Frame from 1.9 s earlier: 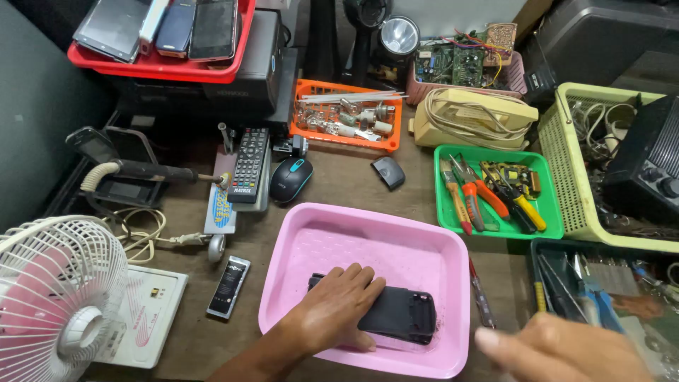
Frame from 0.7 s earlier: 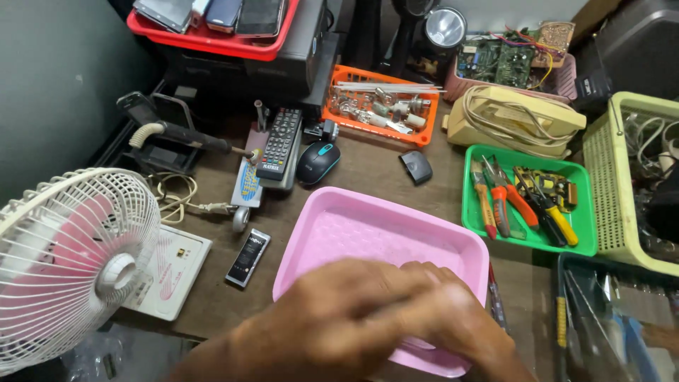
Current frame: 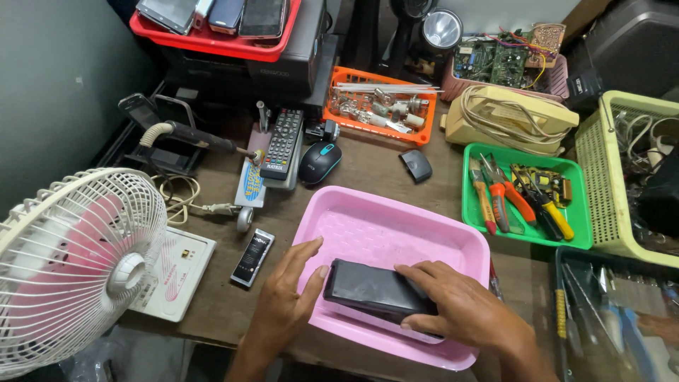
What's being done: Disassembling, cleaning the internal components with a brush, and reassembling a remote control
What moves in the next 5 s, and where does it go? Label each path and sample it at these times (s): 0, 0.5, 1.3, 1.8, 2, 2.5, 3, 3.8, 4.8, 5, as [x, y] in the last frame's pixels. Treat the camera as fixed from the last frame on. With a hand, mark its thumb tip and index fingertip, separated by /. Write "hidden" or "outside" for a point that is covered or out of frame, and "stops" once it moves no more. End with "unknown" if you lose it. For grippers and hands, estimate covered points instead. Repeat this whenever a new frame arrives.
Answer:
black remote back cover: [382, 292] [390, 261] [396, 250] [380, 235] [378, 238] [379, 239] [409, 242] stops
green and brown circuit board: hidden [382, 297] [382, 297] [382, 297] [382, 297] [388, 297] [387, 296] [387, 282] [359, 215] [355, 209]
black remote front shell: [380, 312] [380, 312] [380, 312] [380, 312] [380, 312] [386, 298] [387, 296] [387, 283] [358, 216] [352, 209]
left hand: [321, 271]/[321, 241] [334, 266]/[321, 227] [340, 230]/[343, 224] [319, 242]/[309, 221] [329, 264]/[328, 249] [346, 280]/[334, 259] [338, 282]/[327, 267] [340, 260]/[323, 229] [323, 184]/[376, 190] [319, 177]/[367, 181]
right hand: [405, 325]/[397, 269] [409, 298]/[404, 249] [423, 258]/[406, 243] [403, 274]/[405, 214] [401, 273]/[398, 220] [399, 272]/[399, 225] [442, 297]/[443, 269] [412, 325]/[424, 270] [417, 276]/[413, 258] [399, 278]/[399, 261]

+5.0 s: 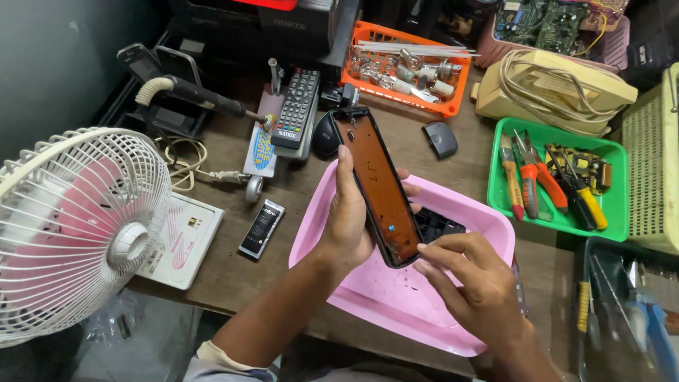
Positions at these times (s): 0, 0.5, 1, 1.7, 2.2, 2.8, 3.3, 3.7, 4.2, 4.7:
green and brown circuit board: [378, 188] [372, 195] [378, 198] [377, 207] [382, 208] [377, 202] [387, 197] [388, 202] [388, 200] [421, 208]
black remote front shell: [377, 190] [366, 197] [374, 199] [375, 207] [380, 208] [373, 203] [376, 204] [376, 205] [376, 202] [369, 194]
left hand: [339, 150]/[390, 156] [335, 167]/[393, 183] [341, 169]/[398, 186] [349, 169]/[403, 198] [349, 166]/[403, 178] [347, 172]/[391, 170] [369, 175]/[392, 172] [373, 175]/[398, 187] [356, 171]/[401, 186] [337, 172]/[381, 169]
right hand: [421, 265]/[422, 247] [400, 274]/[404, 263] [408, 274]/[410, 271] [400, 290]/[411, 263] [398, 297]/[414, 258] [401, 284]/[404, 264] [431, 272]/[428, 267] [421, 282]/[433, 257] [436, 262]/[436, 255] [476, 266]/[479, 263]

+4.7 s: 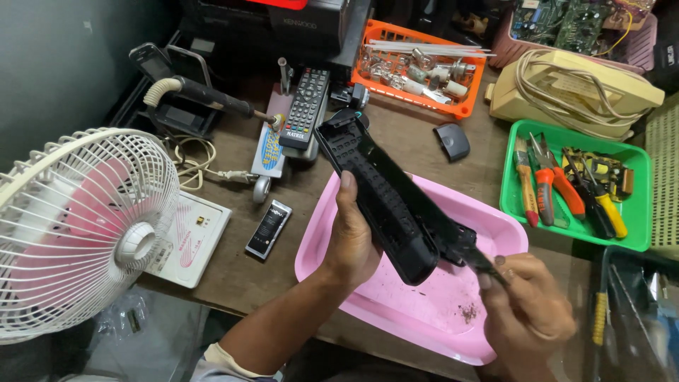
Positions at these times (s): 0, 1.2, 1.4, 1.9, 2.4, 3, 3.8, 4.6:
green and brown circuit board: [430, 212] [442, 237] [433, 241] [429, 241] [416, 257] [400, 272] [406, 274] [406, 274]
black remote front shell: [377, 197] [309, 234] [310, 236] [312, 237] [309, 236] [325, 236] [359, 250] [375, 263]
black rubber keypad: [375, 195] [306, 230] [306, 232] [310, 233] [306, 231] [322, 232] [356, 244] [373, 257]
left hand: [344, 174]/[389, 171] [266, 224]/[321, 193] [268, 227]/[325, 196] [274, 227]/[328, 199] [271, 226]/[324, 197] [287, 222]/[335, 193] [318, 222]/[375, 211] [342, 228]/[398, 229]
right hand: [486, 274]/[490, 271] [503, 280]/[500, 287] [499, 282]/[492, 293] [496, 280]/[485, 289] [476, 285]/[469, 307] [454, 293]/[451, 304] [451, 283]/[451, 273] [388, 321]/[382, 296]

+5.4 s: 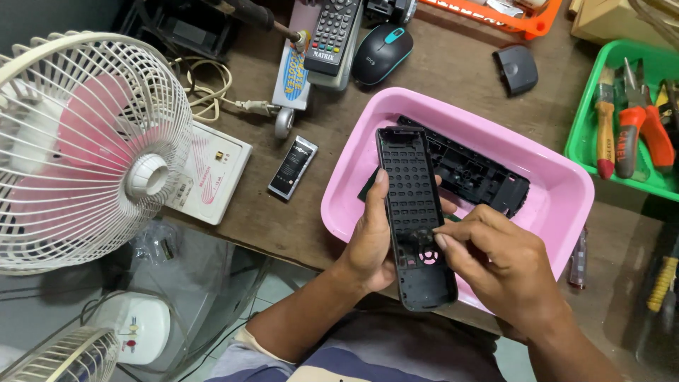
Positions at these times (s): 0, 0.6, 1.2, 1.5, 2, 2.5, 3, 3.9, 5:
black remote front shell: [416, 218] [417, 220] [404, 206] [410, 211] [408, 213] [407, 211] [402, 214] [347, 198] [369, 202]
black rubber keypad: [412, 202] [413, 204] [407, 201] [411, 206] [410, 200] [415, 205] [415, 206] [358, 200] [397, 190]
left hand: [381, 172]/[440, 182] [384, 172]/[436, 184] [382, 173]/[429, 192] [381, 172]/[433, 176] [377, 171]/[435, 176] [376, 175]/[442, 199] [375, 177]/[442, 199] [312, 172]/[385, 181] [338, 171]/[387, 163]
right hand: [440, 242]/[437, 234] [443, 229]/[439, 236] [437, 265]/[432, 244] [434, 267]/[426, 245] [429, 263]/[431, 251] [428, 278]/[431, 261] [428, 280]/[432, 263] [374, 276]/[381, 251] [436, 250]/[436, 237]

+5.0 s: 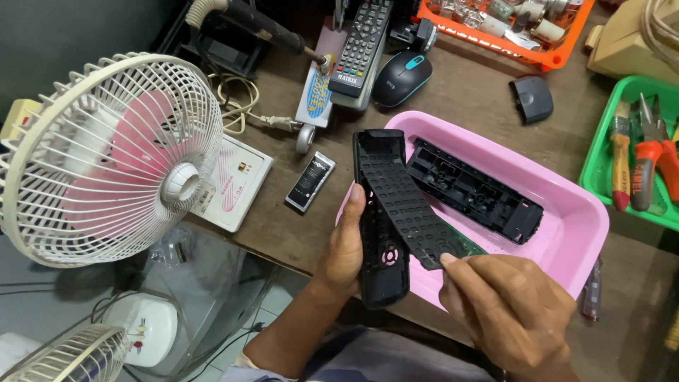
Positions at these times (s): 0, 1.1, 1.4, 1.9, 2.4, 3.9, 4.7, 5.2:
black remote back cover: [473, 191] [473, 191] [473, 191] [473, 191] [473, 191] [459, 181] [495, 181] [495, 181]
black remote front shell: [382, 220] [384, 200] [400, 199] [404, 193] [393, 181] [425, 182] stops
black rubber keypad: [413, 210] [576, 240] [589, 259] [596, 258] [596, 261] [587, 269] [524, 246] [497, 224]
left hand: [355, 188]/[402, 184] [357, 177]/[399, 176] [376, 178]/[395, 160] [393, 178]/[402, 156] [405, 183]/[364, 133] [517, 211]/[531, 192] [537, 236]/[542, 240] [511, 203]/[519, 205]
right hand: [449, 271]/[449, 258] [626, 248]/[616, 250] [674, 264]/[642, 239] [676, 262]/[655, 250] [677, 266]/[658, 251] [658, 284]/[643, 277] [608, 233]/[585, 223] [498, 316]/[503, 305]

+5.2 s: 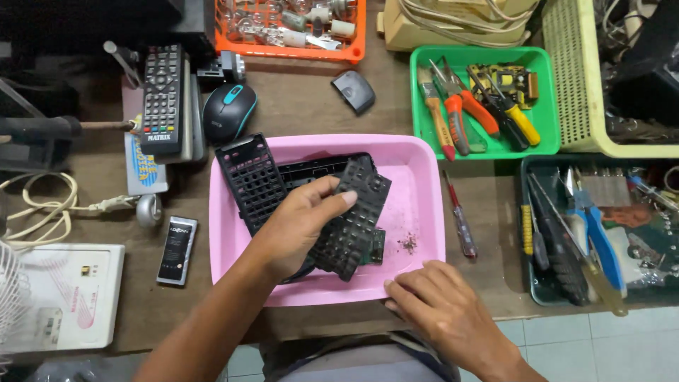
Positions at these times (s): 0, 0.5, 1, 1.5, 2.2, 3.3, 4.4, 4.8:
black rubber keypad: [351, 219] [348, 229] [353, 231] [356, 235] [359, 236] [364, 242] [390, 266] [392, 270]
red toothbrush: hidden hidden hidden hidden hidden [468, 74] [455, 240] [478, 235]
pink plastic tray: [327, 219] [335, 230] [344, 235] stops
left hand: [353, 196]/[363, 194] [346, 211]/[359, 193] [346, 213]/[362, 201] [349, 219]/[364, 204] [356, 223]/[370, 206] [358, 224]/[377, 212] [389, 248]/[408, 243] [388, 251]/[399, 258]
right hand: [387, 300]/[389, 287] [407, 315]/[413, 295] [423, 316]/[418, 303] [541, 172]/[535, 151] [470, 83]/[469, 90] [470, 81]/[473, 92] [425, 247]/[410, 235] [450, 237]/[437, 224]

